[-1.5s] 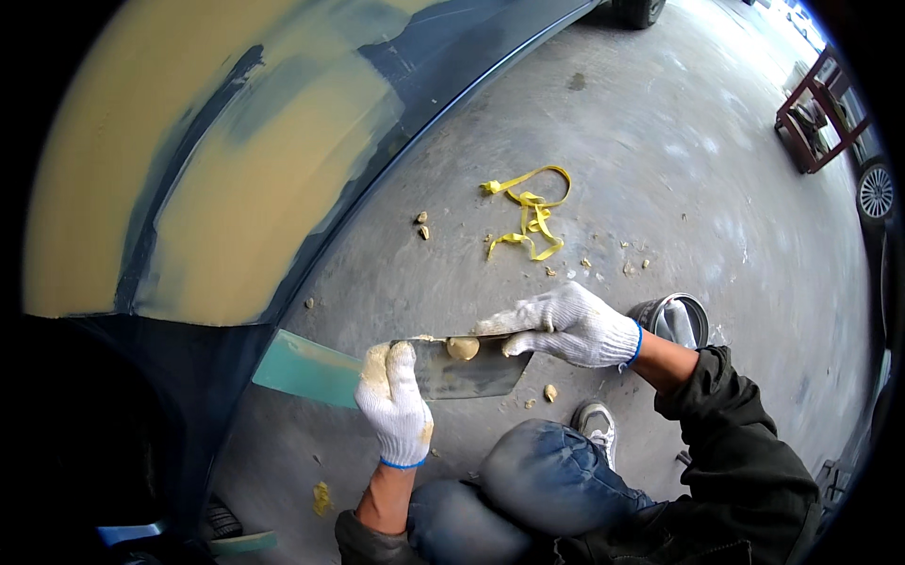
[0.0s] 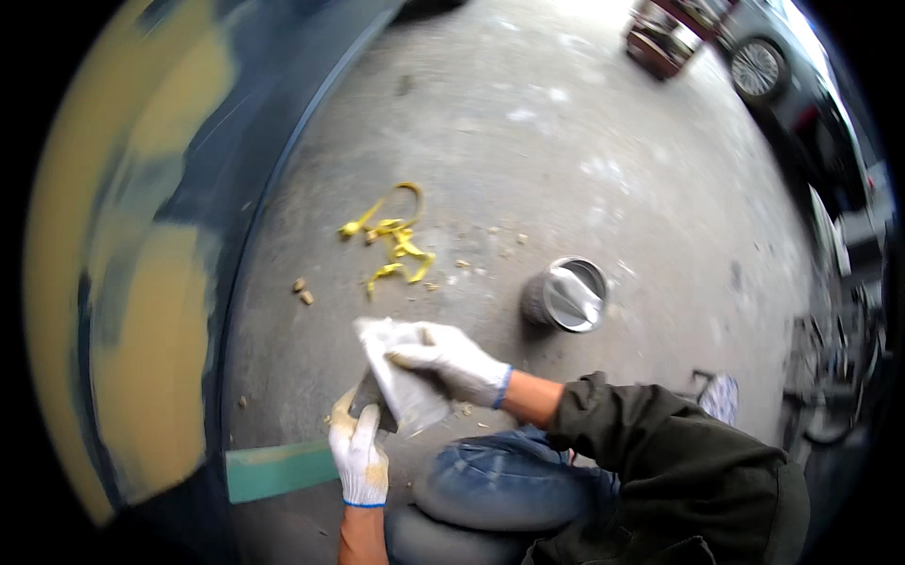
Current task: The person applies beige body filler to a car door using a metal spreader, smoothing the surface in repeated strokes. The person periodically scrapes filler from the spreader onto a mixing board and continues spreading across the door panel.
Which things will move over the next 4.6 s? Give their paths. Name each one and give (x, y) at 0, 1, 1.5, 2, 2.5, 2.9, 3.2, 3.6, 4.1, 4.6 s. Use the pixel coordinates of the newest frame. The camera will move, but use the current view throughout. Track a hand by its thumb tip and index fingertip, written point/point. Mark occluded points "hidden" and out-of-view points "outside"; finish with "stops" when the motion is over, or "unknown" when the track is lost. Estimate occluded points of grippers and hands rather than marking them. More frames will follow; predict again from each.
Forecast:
metal filler spreader: (372, 401) (703, 462) outside hidden hidden hidden hidden hidden hidden hidden
metal filler spreader: (404, 376) (759, 436) (815, 522) hidden hidden (752, 525) hidden (827, 488) hidden (810, 523)
left hand: (374, 409)/(364, 382) (769, 439)/(686, 425) unknown
right hand: (394, 351)/(388, 342) (762, 389)/(727, 382) unknown

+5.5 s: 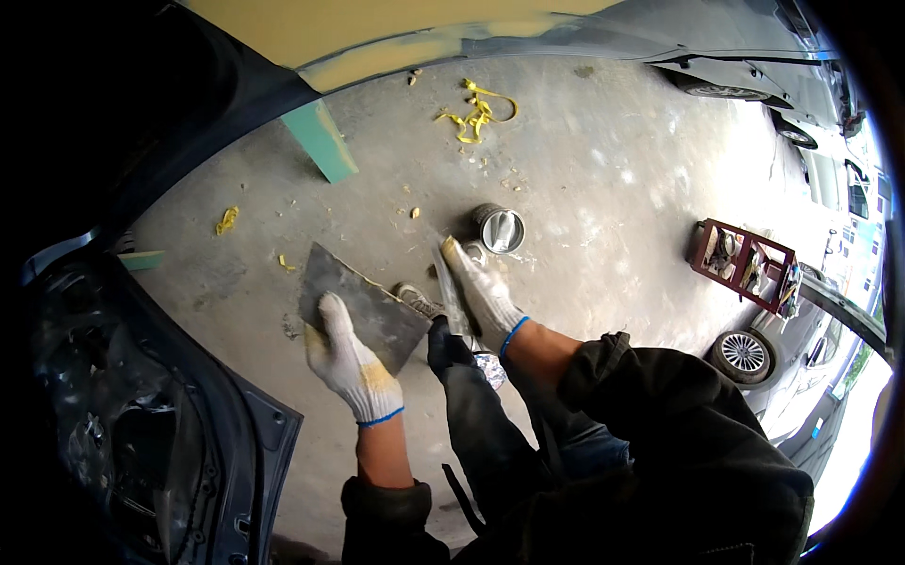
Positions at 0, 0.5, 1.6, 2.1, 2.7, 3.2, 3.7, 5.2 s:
metal filler spreader: (362, 308) (354, 316) (366, 417) (404, 525) outside outside outside hidden
metal filler spreader: (454, 297) (439, 332) (461, 441) (538, 555) outside outside outside outside
left hand: (324, 296)/(324, 288) (310, 307)/(305, 298) (397, 435)/(354, 377) (473, 529)/(454, 504) outside outside outside unknown
right hand: (453, 238)/(439, 266) (444, 322)/(445, 314) (467, 412)/(431, 395) outside/(528, 522) outside/(574, 558) unknown

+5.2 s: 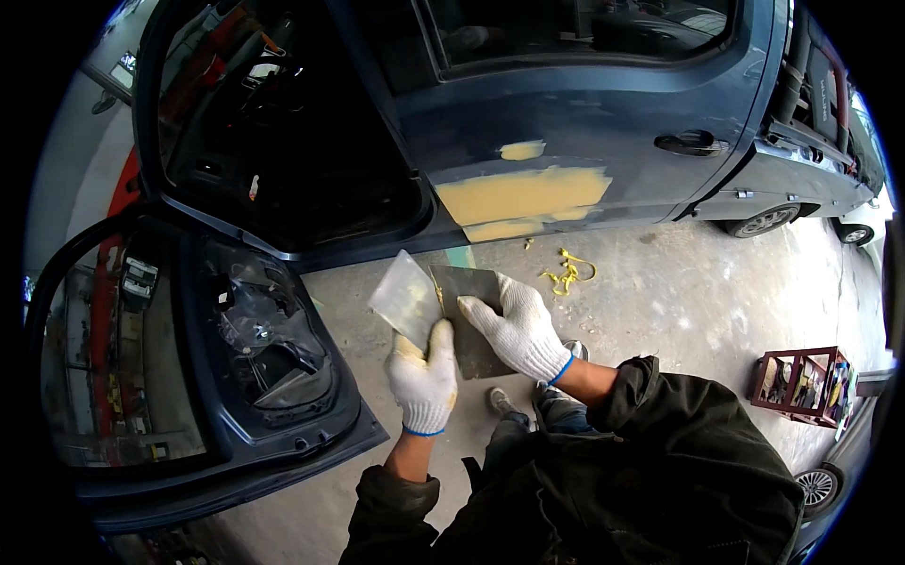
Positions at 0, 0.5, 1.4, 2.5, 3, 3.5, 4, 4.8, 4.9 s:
metal filler spreader: (410, 304) (462, 394) (470, 407) (446, 381) (440, 339) (486, 417) (440, 379) (452, 376) (481, 422)
metal filler spreader: (472, 319) (441, 337) (469, 346) (475, 347) (497, 351) (493, 354) (494, 355) (486, 365) (484, 364)
left hand: (444, 322)/(432, 308) (458, 364)/(461, 354) (466, 373)/(468, 358) (430, 361)/(451, 329) (463, 345)/(437, 325) (483, 387)/(491, 368) (467, 385)/(466, 382) (460, 371)/(446, 355) (465, 375)/(453, 361)
right hand: (466, 301)/(473, 292) (447, 350)/(460, 327) (466, 352)/(488, 343) (465, 307)/(453, 311) (492, 335)/(492, 328) (482, 345)/(487, 330) (485, 335)/(486, 326) (474, 354)/(478, 343) (472, 354)/(477, 341)

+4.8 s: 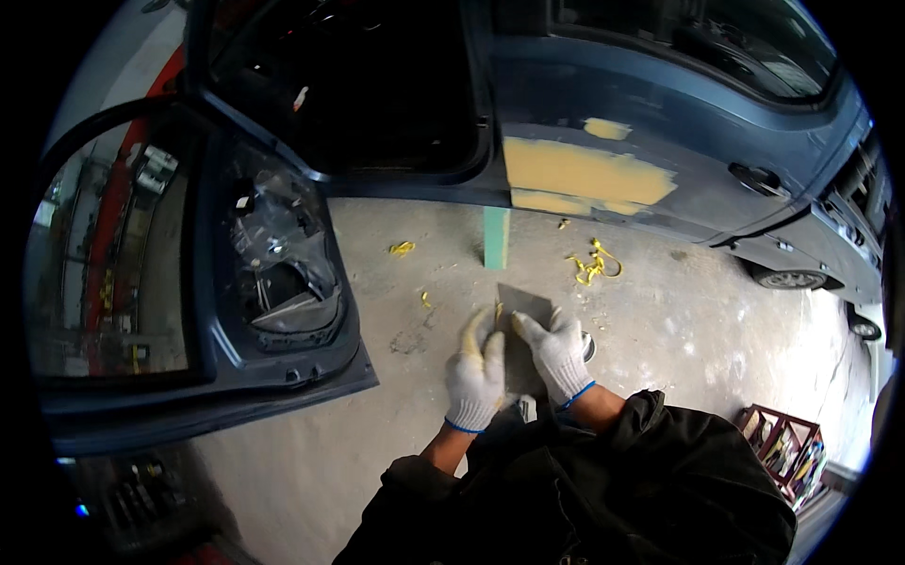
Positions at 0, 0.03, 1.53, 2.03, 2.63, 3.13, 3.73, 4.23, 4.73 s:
metal filler spreader: (488, 339) (505, 395) (514, 359) (463, 325) (481, 354) (504, 342) (729, 420) (771, 413) hidden
metal filler spreader: (523, 336) (522, 334) (542, 399) (534, 328) (541, 341) (590, 389) (739, 431) (778, 411) hidden
left hand: (499, 335)/(486, 315) (503, 341)/(490, 322) (511, 331)/(498, 323) (442, 294)/(449, 295) (476, 319)/(483, 322) (500, 308)/(508, 316) (736, 405)/(736, 401) (783, 384)/(777, 390) (818, 351)/(810, 351)
right hand: (515, 321)/(519, 310) (514, 320)/(518, 308) (483, 348)/(461, 365) (530, 328)/(531, 320) (537, 345)/(537, 338) (597, 368)/(583, 375) (748, 424)/(741, 422) (786, 408)/(778, 408) (819, 383)/(813, 386)

